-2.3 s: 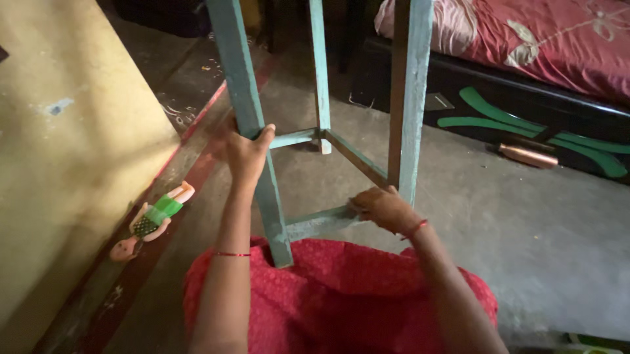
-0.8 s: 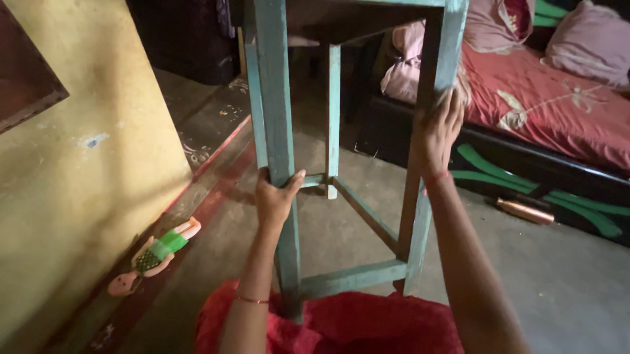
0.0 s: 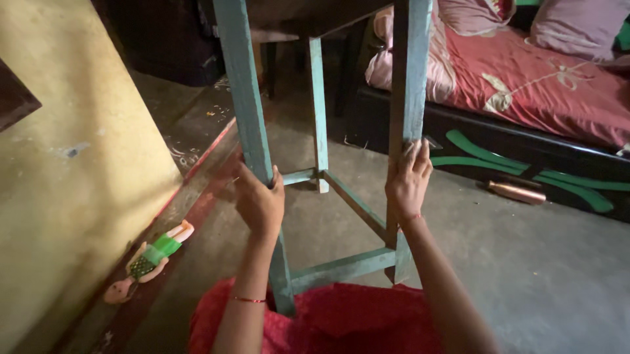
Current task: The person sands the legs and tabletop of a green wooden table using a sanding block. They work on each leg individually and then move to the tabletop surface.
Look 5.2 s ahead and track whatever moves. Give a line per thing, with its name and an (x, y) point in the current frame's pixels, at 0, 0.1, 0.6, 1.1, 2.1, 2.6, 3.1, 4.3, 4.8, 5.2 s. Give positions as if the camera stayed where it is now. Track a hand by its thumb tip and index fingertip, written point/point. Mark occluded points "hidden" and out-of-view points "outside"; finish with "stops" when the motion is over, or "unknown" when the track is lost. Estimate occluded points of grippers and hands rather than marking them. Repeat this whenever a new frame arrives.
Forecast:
green wooden table: (323, 123) (322, 122) (318, 121) (318, 124) (322, 124) (318, 126) (319, 130) (301, 129) stops
small grey sanding block: (412, 152) (413, 164) (414, 97) (419, 42) (411, 172) (407, 171) (295, 198) (289, 234) (266, 228) (268, 232)
left hand: (277, 168)/(241, 155) (277, 166)/(240, 155) (278, 170)/(248, 149) (278, 174)/(251, 154) (271, 162)/(259, 162) (265, 156)/(265, 162) (260, 159)/(261, 157) (238, 154)/(255, 156) (238, 159)/(260, 161) (236, 164)/(252, 156)
right hand: (394, 161)/(415, 142) (396, 175)/(417, 157) (390, 110)/(414, 87) (399, 59)/(425, 26) (388, 180)/(419, 160) (397, 180)/(406, 163) (289, 211)/(299, 183) (275, 245)/(290, 236) (261, 252)/(263, 223) (265, 251)/(263, 227)

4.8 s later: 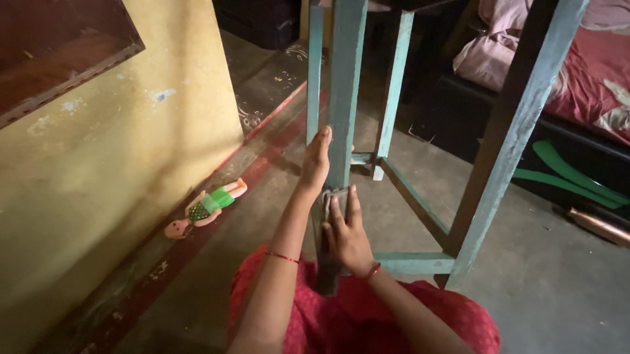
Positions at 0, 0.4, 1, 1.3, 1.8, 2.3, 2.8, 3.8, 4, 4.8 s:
green wooden table: (392, 113) (386, 110) (393, 105) (393, 105) (395, 108) (406, 109) (405, 111) (431, 108) (429, 106) (430, 116)
small grey sanding block: (336, 203) (337, 207) outside (348, 45) (346, 171) (340, 188) (333, 226) (516, 168) (542, 118) (565, 101)
left hand: (325, 129)/(343, 136) (318, 134)/(333, 129) (322, 131)/(343, 133) (320, 133)/(340, 138) (325, 134)/(334, 129) (349, 140)/(345, 135) (342, 120)/(332, 114) (365, 125)/(324, 98) (363, 130)/(325, 103) (359, 127)/(323, 100)
right hand: (325, 225)/(334, 197) (330, 225)/(335, 201) (343, 25)/outside (338, 76)/(341, 38) (333, 193)/(338, 168) (328, 209)/(331, 187) (343, 253)/(325, 230) (495, 177)/(519, 160) (518, 131)/(544, 111) (531, 116)/(565, 88)

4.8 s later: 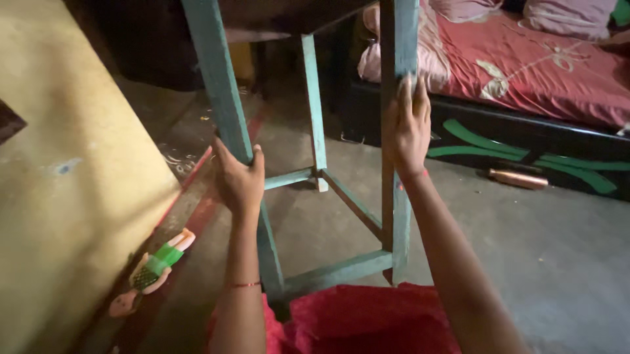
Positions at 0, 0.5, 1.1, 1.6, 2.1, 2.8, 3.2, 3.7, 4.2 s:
green wooden table: (317, 123) (311, 132) (309, 136) (306, 140) (312, 133) (296, 134) (289, 139) (292, 132) (308, 142)
small grey sanding block: (411, 87) (398, 171) (396, 173) (394, 176) (400, 197) (405, 200) (401, 199) (412, 178) (423, 163)
left hand: (258, 149)/(216, 133) (245, 138)/(199, 123) (241, 134)/(194, 119) (244, 136)/(196, 120) (251, 160)/(207, 144) (261, 177)/(208, 162) (255, 179)/(205, 149) (254, 154)/(196, 142) (257, 160)/(218, 124)
right hand: (393, 104)/(407, 77) (381, 188)/(392, 166) (371, 195)/(395, 165) (376, 191)/(393, 170) (380, 205)/(407, 187) (381, 211)/(410, 190) (386, 203)/(413, 186) (391, 175)/(422, 164) (400, 167)/(432, 152)

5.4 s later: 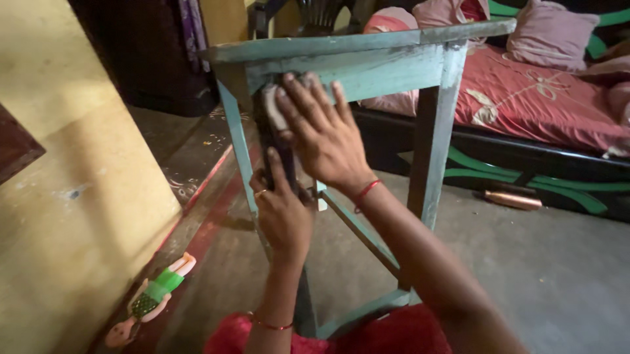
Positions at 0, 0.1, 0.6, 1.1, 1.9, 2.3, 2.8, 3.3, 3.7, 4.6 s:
green wooden table: (337, 157) (336, 157) (339, 158) (340, 149) (343, 144) (329, 147) (319, 148) (315, 148) (303, 148) (297, 151)
small grey sanding block: (280, 106) (312, 99) (485, 75) (447, 68) (434, 182) (425, 185) (418, 174) (416, 168) (416, 176) (288, 238)
left hand: (303, 184)/(267, 149) (300, 182)/(267, 148) (298, 182)/(269, 148) (291, 173)/(262, 143) (283, 160)/(253, 124) (276, 145)/(241, 109) (268, 123)/(236, 122) (291, 189)/(261, 179) (282, 191)/(275, 186) (268, 178)/(275, 178)
right hand: (285, 131)/(279, 90) (311, 122)/(307, 85) (485, 77)/(484, 70) (436, 89)/(446, 62) (415, 197)/(427, 178) (409, 198)/(418, 178) (399, 191)/(408, 169) (398, 182)/(408, 160) (399, 184)/(404, 166) (279, 258)/(277, 243)

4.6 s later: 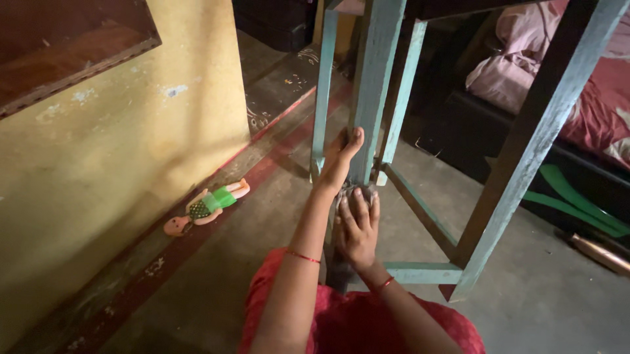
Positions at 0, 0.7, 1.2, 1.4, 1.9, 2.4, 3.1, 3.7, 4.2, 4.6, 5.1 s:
green wooden table: (398, 113) (403, 110) (410, 111) (406, 112) (414, 121) (418, 125) (423, 130) (438, 123) (443, 120) (433, 123) (425, 120)
small grey sanding block: (356, 199) (358, 196) outside (408, 4) (388, 80) (385, 80) (376, 131) (375, 141) (544, 179) (532, 184) (522, 198)
left hand: (360, 131)/(363, 135) (353, 123)/(358, 134) (338, 121)/(349, 124) (336, 119)/(361, 120) (344, 132)/(364, 125) (327, 137)/(354, 123) (322, 140)/(345, 119) (358, 136)/(340, 113) (386, 135)/(347, 118) (387, 135)/(341, 105) (383, 126)/(347, 99)
right hand: (341, 215)/(344, 199) (344, 213)/(346, 197) (379, 36)/outside (380, 38)/outside (367, 116)/(380, 73) (364, 110)/(376, 71) (364, 158)/(367, 126) (374, 174)/(364, 145) (529, 188)/(552, 170) (490, 199)/(549, 179) (488, 202)/(530, 193)

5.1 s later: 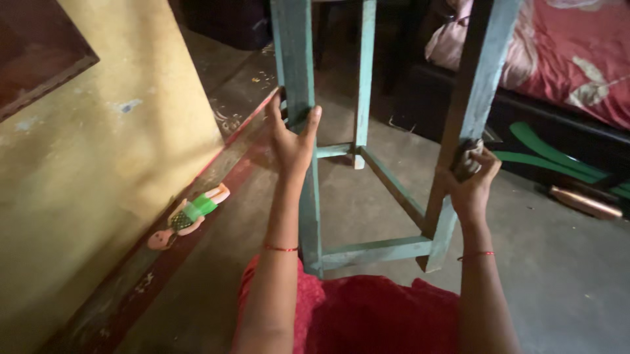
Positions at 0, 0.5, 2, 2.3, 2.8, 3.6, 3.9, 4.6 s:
green wooden table: (364, 98) (376, 97) (380, 105) (372, 111) (383, 111) (382, 114) (378, 112) (378, 127)
small grey sanding block: (470, 159) (472, 168) (543, 70) (446, 24) (378, 41) (500, 165) (500, 157) (510, 184)
left hand: (319, 110)/(281, 88) (319, 111)/(300, 106) (332, 129)/(295, 124) (333, 130)/(296, 121) (333, 132)/(298, 123) (328, 131)/(294, 120) (342, 130)/(296, 121) (364, 160)/(325, 144)
right hand: (441, 168)/(476, 154) (459, 170)/(476, 163) (526, 96)/(546, 64) (425, 46)/(430, 9) (384, 80)/(365, 42) (463, 164)/(515, 157) (455, 157)/(511, 149) (469, 179)/(527, 175)

